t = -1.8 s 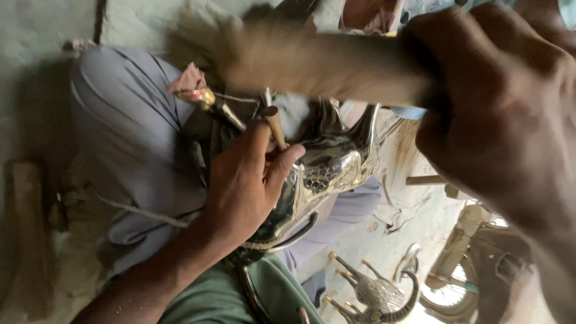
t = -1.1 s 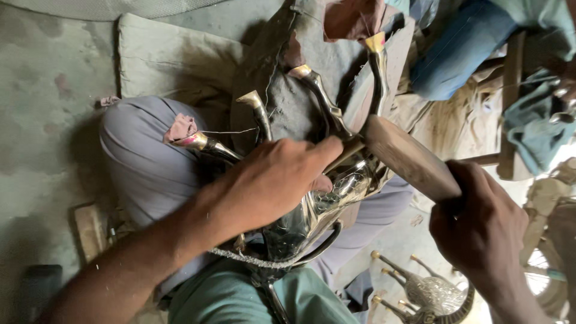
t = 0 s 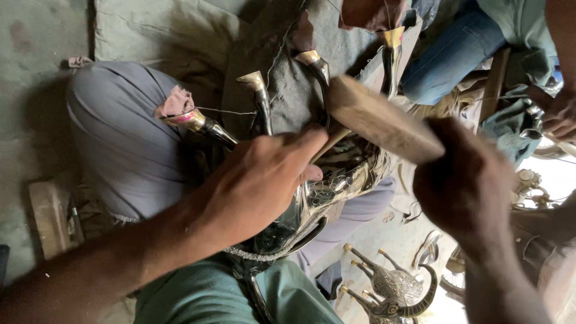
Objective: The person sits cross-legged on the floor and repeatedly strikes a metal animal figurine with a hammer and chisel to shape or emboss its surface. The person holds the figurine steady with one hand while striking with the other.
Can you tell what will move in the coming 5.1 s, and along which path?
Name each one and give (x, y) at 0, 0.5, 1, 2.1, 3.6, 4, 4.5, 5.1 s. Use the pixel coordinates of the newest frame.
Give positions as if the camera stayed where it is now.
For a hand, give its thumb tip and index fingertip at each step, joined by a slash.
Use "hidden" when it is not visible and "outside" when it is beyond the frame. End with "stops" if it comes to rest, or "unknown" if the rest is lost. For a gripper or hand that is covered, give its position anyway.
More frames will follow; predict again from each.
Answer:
flat wooden mallet stick: (409, 137) (374, 94) (362, 146) (349, 129) (462, 150) (426, 147) (450, 198) (414, 290)
small chisel punch: (326, 146) (275, 158) (274, 166) hidden (345, 155) (321, 156) (279, 163) (249, 195)
left hand: (307, 156)/(314, 143) (295, 171)/(274, 166) (292, 172)/(272, 163) (292, 174)/(272, 169) (325, 169)/(329, 156) (326, 179)/(316, 154) (300, 173)/(287, 161) (270, 206)/(256, 194)
right hand: (430, 154)/(423, 130) (417, 118)/(405, 103) (417, 128)/(414, 101) (423, 115)/(402, 99) (425, 186)/(439, 158) (445, 166)/(442, 138) (469, 205)/(482, 178) (427, 299)/(421, 258)

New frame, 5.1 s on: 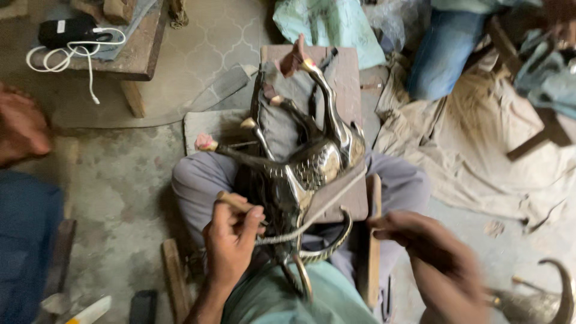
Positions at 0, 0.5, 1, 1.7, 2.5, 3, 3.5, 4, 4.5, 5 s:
flat wooden mallet stick: (373, 241) (373, 241) (373, 241) (373, 241) (375, 231) (403, 149) (288, 73) (345, 98) (386, 141) (413, 153)
small chisel punch: (239, 204) (224, 218) (241, 227) (241, 220) (241, 185) (261, 143) (258, 137) (277, 134) (311, 135) (323, 141)
left hand: (256, 210)/(245, 203) (248, 221)/(238, 214) (260, 232)/(249, 223) (256, 226)/(247, 218) (259, 190)/(249, 183) (278, 148)/(266, 149) (277, 141)/(267, 142) (290, 146)/(278, 136) (313, 153)/(307, 132) (316, 157)/(314, 140)
right hand: (401, 253)/(391, 222) (386, 253)/(371, 216) (384, 238)/(369, 205) (428, 263)/(410, 233) (361, 251)/(383, 232) (385, 183)/(414, 136) (318, 85)/(311, 54) (368, 105)/(351, 80) (404, 153)/(394, 125) (398, 184)/(407, 152)

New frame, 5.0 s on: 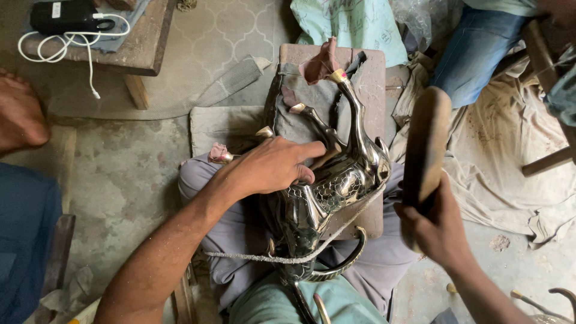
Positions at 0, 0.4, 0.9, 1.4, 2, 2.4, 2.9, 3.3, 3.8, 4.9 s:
flat wooden mallet stick: (423, 167) (398, 148) (411, 167) (438, 197) (386, 162) (365, 115) (401, 171) (394, 217) (379, 238) (412, 199)
small chisel punch: (322, 159) (308, 155) (297, 149) (323, 179) (303, 166) (272, 163) (302, 166) (311, 187) (321, 191) (311, 173)
left hand: (315, 177)/(312, 157) (308, 175)/(306, 150) (307, 170)/(294, 153) (308, 183)/(324, 172) (307, 180)/(306, 161) (285, 171)/(277, 168) (303, 181)/(302, 157) (303, 190)/(318, 177) (300, 182)/(322, 182) (302, 186)/(309, 167)
right hand: (406, 204)/(415, 168) (400, 179)/(401, 147) (418, 194)/(419, 156) (405, 221)/(425, 195) (399, 178)/(405, 151) (347, 123)/(340, 104) (391, 207)/(411, 177) (393, 234)/(412, 216) (371, 258)/(390, 238) (399, 221)/(416, 193)

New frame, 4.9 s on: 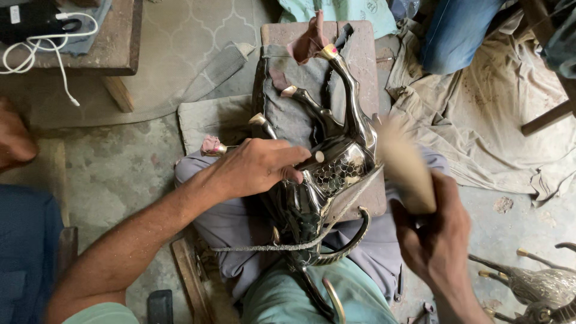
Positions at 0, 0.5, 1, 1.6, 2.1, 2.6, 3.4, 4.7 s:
flat wooden mallet stick: (412, 180) (442, 183) (389, 175) (399, 182) (428, 175) (381, 156) (419, 160) (396, 157)
small chisel punch: (309, 162) (321, 163) (310, 154) (298, 140) (316, 151) (304, 144) (312, 148) (304, 144)
left hand: (300, 175)/(306, 156) (290, 161)/(321, 160) (306, 166)/(309, 148) (302, 160)/(293, 147) (295, 161)/(310, 149) (301, 160)/(298, 141) (304, 165)/(300, 147) (297, 161)/(293, 144)
right hand: (400, 203)/(416, 174) (395, 214)/(420, 189) (393, 196)/(405, 170) (396, 212)/(410, 182) (392, 209)/(412, 183) (394, 183)/(402, 150) (390, 201)/(408, 171) (394, 186)/(394, 158)

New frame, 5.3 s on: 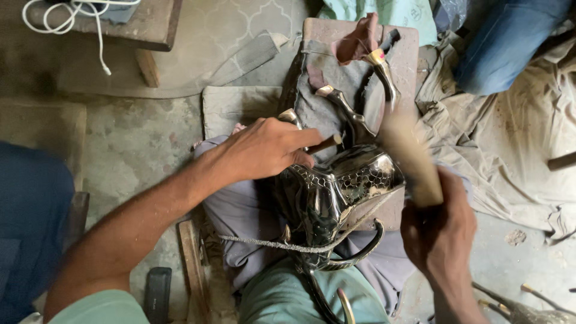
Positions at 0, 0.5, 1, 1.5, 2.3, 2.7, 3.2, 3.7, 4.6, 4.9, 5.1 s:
flat wooden mallet stick: (419, 176) (418, 173) (429, 163) (409, 162) (410, 155) (402, 163) (375, 182) (443, 226) (368, 122) (370, 124) (376, 129)
small chisel punch: (321, 146) (327, 142) (319, 133) (314, 135) (307, 138) (304, 136) (296, 137) (231, 167) (274, 167) (275, 164) (281, 165)
left hand: (316, 164)/(313, 143) (315, 154)/(321, 136) (313, 155)/(309, 131) (311, 155)/(308, 133) (302, 154)/(305, 133) (296, 152)/(294, 132) (270, 139)/(287, 131) (249, 176)/(239, 164) (291, 182)/(282, 171) stops
right hand: (418, 202)/(428, 170) (412, 200)/(426, 171) (414, 196)/(431, 165) (409, 194)/(418, 160) (399, 195)/(414, 165) (394, 197)/(411, 164) (391, 209)/(400, 175) (408, 238)/(426, 230) (394, 157)/(393, 111) (392, 161)/(391, 116) (406, 147)/(398, 111)

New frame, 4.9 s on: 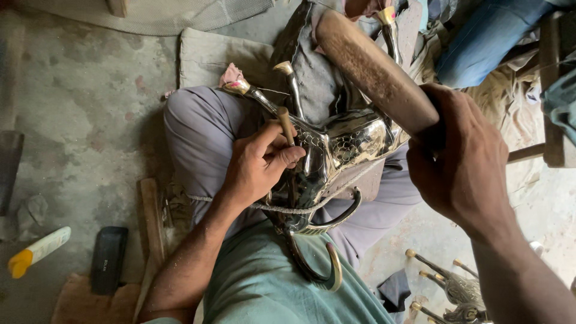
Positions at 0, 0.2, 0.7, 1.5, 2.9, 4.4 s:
flat wooden mallet stick: (400, 97) (403, 103) (398, 110) (338, 80) (463, 153) (419, 136)
small chisel punch: (288, 131) (294, 132) (298, 136) (280, 133) (281, 138) (319, 148)
left hand: (304, 149)/(292, 141) (306, 153)/(296, 138) (307, 154)/(298, 135) (299, 148)/(287, 146) (299, 151)/(287, 140) (325, 165)/(320, 143)
right hand: (417, 138)/(426, 90) (431, 125)/(432, 86) (419, 123)/(405, 86) (353, 76)/(342, 36) (424, 189)/(445, 165) (438, 153)/(437, 130)

